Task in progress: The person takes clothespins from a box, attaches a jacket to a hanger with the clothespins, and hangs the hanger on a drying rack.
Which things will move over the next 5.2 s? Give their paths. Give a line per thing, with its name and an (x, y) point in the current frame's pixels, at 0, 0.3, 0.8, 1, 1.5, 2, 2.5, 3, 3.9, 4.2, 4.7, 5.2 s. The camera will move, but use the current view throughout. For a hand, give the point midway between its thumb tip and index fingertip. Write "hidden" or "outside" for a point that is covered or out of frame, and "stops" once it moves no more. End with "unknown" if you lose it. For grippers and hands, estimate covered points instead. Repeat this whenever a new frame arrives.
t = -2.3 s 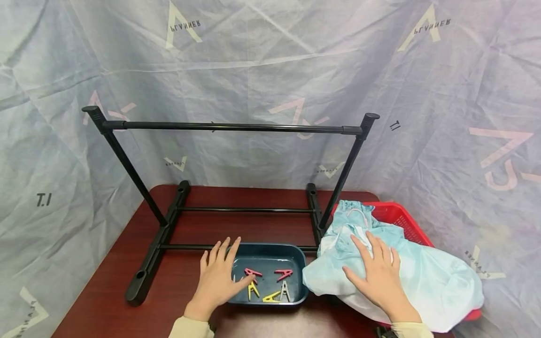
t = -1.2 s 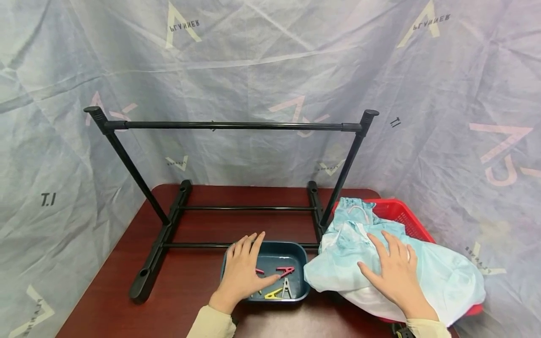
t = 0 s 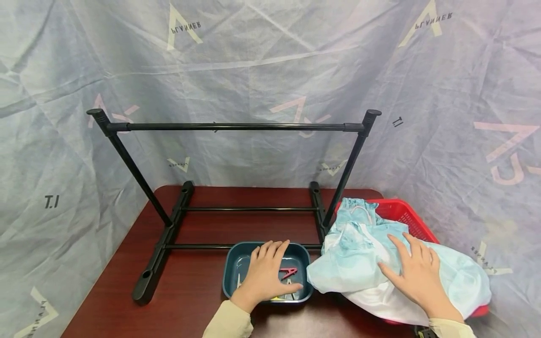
left hand: (296, 263) (309, 264) (323, 265) (327, 268) (334, 272) (337, 275) (336, 273) (335, 273) (334, 275) (334, 275) (333, 273) (330, 271)
right hand: (386, 251) (391, 252) (393, 253) (394, 252) (396, 251) (400, 250) (402, 250) (409, 250) stops

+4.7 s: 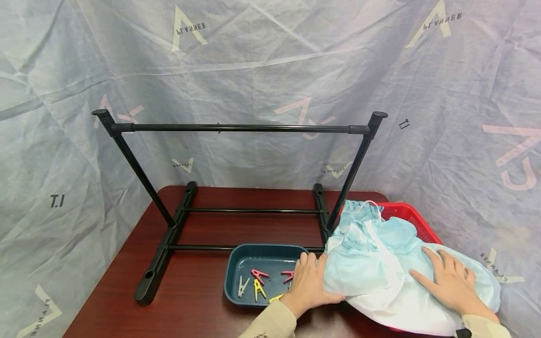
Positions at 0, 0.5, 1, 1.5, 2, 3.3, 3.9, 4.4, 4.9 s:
left hand: (337, 277) (334, 275) (331, 272) (330, 269) (329, 268) (329, 264) (328, 263) (327, 261) (325, 258)
right hand: (420, 258) (419, 255) (419, 254) (421, 253) (422, 254) (426, 256) (432, 256) (436, 255) (438, 253)

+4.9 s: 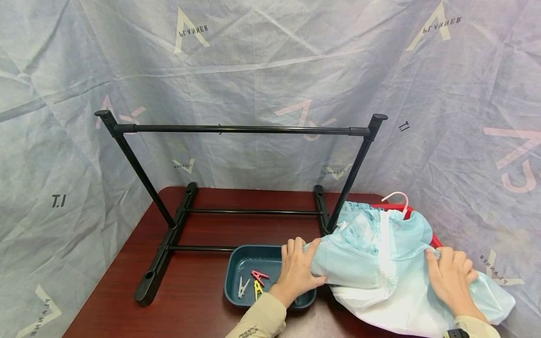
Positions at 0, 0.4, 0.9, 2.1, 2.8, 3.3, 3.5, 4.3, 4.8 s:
left hand: (325, 259) (324, 257) (322, 253) (315, 245) (311, 243) stops
right hand: (438, 254) (439, 251) (439, 249) (440, 242) stops

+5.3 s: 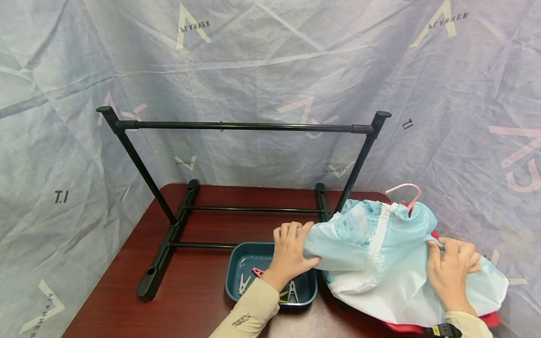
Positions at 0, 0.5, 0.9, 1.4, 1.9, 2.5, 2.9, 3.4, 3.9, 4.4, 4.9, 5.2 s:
right hand: (438, 243) (434, 242) (429, 240) (425, 238) (424, 239) (410, 242) (408, 252) (411, 256) (413, 258) (419, 257) (424, 258) (427, 258)

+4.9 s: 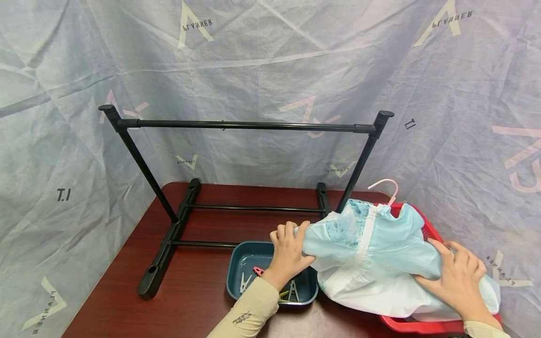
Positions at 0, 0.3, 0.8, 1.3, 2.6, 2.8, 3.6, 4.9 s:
left hand: (312, 238) (312, 239) (312, 238) (312, 238) (310, 238) (309, 238) (301, 241) (288, 243)
right hand: (425, 260) (428, 260) (431, 262) (431, 264) (432, 261) (434, 262) (432, 262) (440, 264)

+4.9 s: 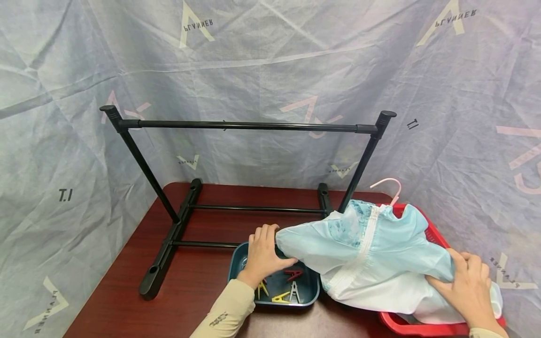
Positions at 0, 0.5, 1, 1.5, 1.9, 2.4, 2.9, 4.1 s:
left hand: (288, 244) (285, 249) (284, 258) (283, 263) (280, 267) (273, 267) (268, 271) (269, 270)

